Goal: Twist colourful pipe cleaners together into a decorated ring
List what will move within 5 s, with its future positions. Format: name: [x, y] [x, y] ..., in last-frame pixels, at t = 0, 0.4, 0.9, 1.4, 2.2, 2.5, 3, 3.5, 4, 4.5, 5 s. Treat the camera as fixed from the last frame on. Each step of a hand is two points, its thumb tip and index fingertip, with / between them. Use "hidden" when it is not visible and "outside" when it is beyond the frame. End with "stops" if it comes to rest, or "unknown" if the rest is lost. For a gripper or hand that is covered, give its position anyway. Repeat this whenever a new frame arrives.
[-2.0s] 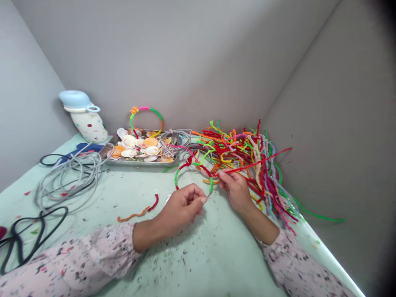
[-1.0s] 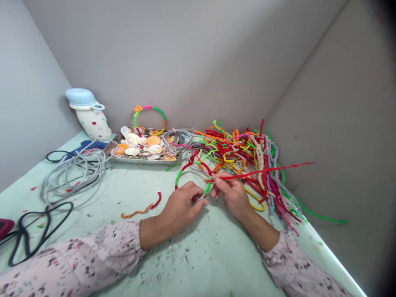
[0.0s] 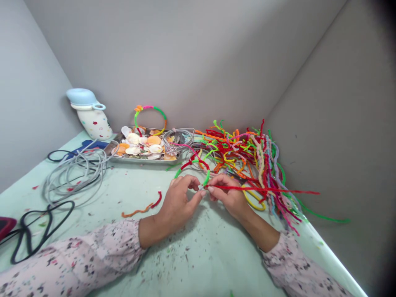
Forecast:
long red pipe cleaner: [263, 190] [262, 194] [276, 210] [292, 225] [291, 234] [291, 234] [300, 234] [291, 242] [271, 245] [259, 246] [272, 248]
grey wire ring wrapped with green and red pipe cleaners: [192, 176] [192, 174] [191, 174] [190, 174] [191, 173] [191, 174] [193, 174] [201, 176] [203, 177] stops
left hand: [203, 192]/[199, 187] [202, 190]/[201, 188] [201, 189]/[200, 187] [202, 189]/[202, 188] [204, 190]/[200, 182] [204, 189]/[202, 186] [201, 189]/[202, 186] [203, 193]/[205, 189] [200, 188]/[204, 185] [200, 189]/[208, 185] [199, 189]/[208, 186]

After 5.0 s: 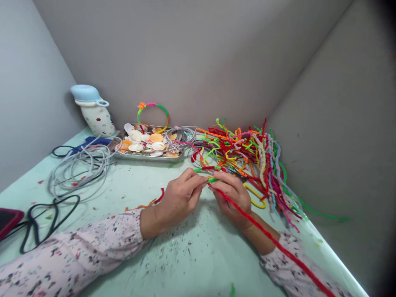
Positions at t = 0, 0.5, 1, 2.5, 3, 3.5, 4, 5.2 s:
long red pipe cleaner: [273, 241] [296, 227] [279, 239] [294, 232] [297, 225] [296, 213] [297, 224] [296, 209]
left hand: [202, 185]/[211, 182] [205, 184]/[210, 184] [207, 179]/[201, 189] [205, 185]/[199, 188] [206, 185]/[200, 189] [207, 186]/[203, 190] [206, 187]/[200, 188] [207, 188]/[199, 191]

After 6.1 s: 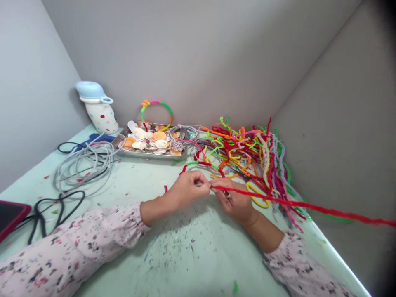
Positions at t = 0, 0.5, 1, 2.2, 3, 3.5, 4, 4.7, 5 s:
long red pipe cleaner: [302, 205] [293, 141] [302, 148] [214, 154] [209, 149] [210, 149] [205, 153] stops
right hand: [216, 191]/[211, 186] [215, 187]/[212, 184] [215, 188]/[212, 186] [209, 188]/[212, 194] [210, 189]/[210, 185] [214, 186]/[208, 183] stops

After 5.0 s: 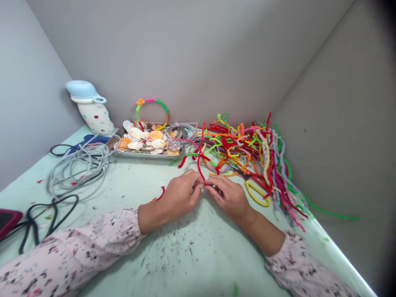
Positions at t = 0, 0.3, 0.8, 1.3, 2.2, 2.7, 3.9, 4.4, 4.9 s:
long red pipe cleaner: [200, 149] [200, 149] [201, 149] [203, 147] [198, 150] [203, 154] [204, 156] [187, 154] [151, 208]
grey wire ring wrapped with green and red pipe cleaners: [201, 167] [201, 167] [202, 166] [206, 163] [200, 167] [209, 162] [216, 159] [219, 155] [218, 156]
left hand: [200, 186]/[202, 187] [199, 186]/[202, 187] [205, 184]/[207, 174] [208, 184]/[210, 182] [204, 184]/[207, 185] [208, 183]/[207, 184] [205, 188]/[209, 182] [205, 198]/[221, 196] [205, 189]/[214, 176]
right hand: [208, 188]/[204, 184] [208, 188]/[205, 185] [212, 186]/[208, 185] [213, 184]/[210, 183] [211, 187]/[204, 181] [213, 187]/[208, 183] [216, 182]/[209, 178] [227, 174]/[223, 171] [224, 181]/[219, 178]

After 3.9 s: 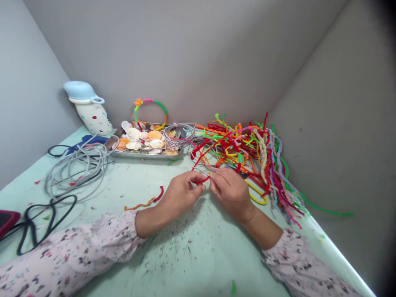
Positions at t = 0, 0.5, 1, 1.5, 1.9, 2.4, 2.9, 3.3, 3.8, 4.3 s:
long red pipe cleaner: [202, 155] [185, 154] [150, 207] [160, 234] [159, 229] [159, 227] [159, 228] [159, 226] [155, 221] [155, 221]
grey wire ring wrapped with green and red pipe cleaners: [213, 158] [216, 154] [215, 155] [211, 161] [200, 167] [201, 168] stops
left hand: [203, 187]/[207, 181] [203, 197]/[218, 195] [203, 188]/[211, 175] [203, 183]/[210, 181] [204, 184]/[204, 183] [204, 187]/[203, 186] [202, 187]/[203, 188] stops
right hand: [214, 181]/[207, 178] [224, 173]/[221, 170] [221, 180]/[216, 177] [212, 186]/[207, 185] [210, 186]/[204, 183] [208, 188]/[204, 187] [208, 188]/[204, 188] [208, 189]/[204, 189] stops

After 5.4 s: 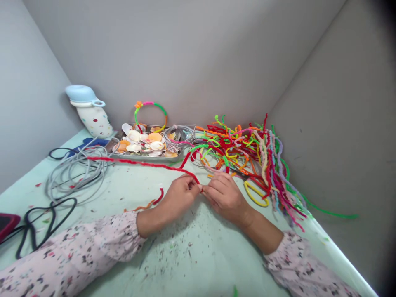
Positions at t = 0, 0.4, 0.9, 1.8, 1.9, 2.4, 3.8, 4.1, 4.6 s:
long red pipe cleaner: [146, 164] [147, 167] [135, 208] [136, 181] [135, 176] [144, 155] [177, 145] [177, 149] [172, 155]
left hand: [200, 185]/[196, 192] [202, 184]/[197, 190] [199, 183]/[198, 191] [198, 188]/[195, 184] [198, 188]/[196, 181] [202, 184]/[201, 184] [209, 184]/[205, 187] [207, 184]/[203, 188] [205, 183]/[202, 191]
right hand: [206, 192]/[204, 196] [206, 191]/[203, 192] [205, 189]/[203, 188] [207, 192]/[200, 188] [207, 192]/[200, 188] [208, 190]/[203, 186] [212, 188]/[208, 188] [211, 187]/[208, 189] [210, 187]/[206, 186]

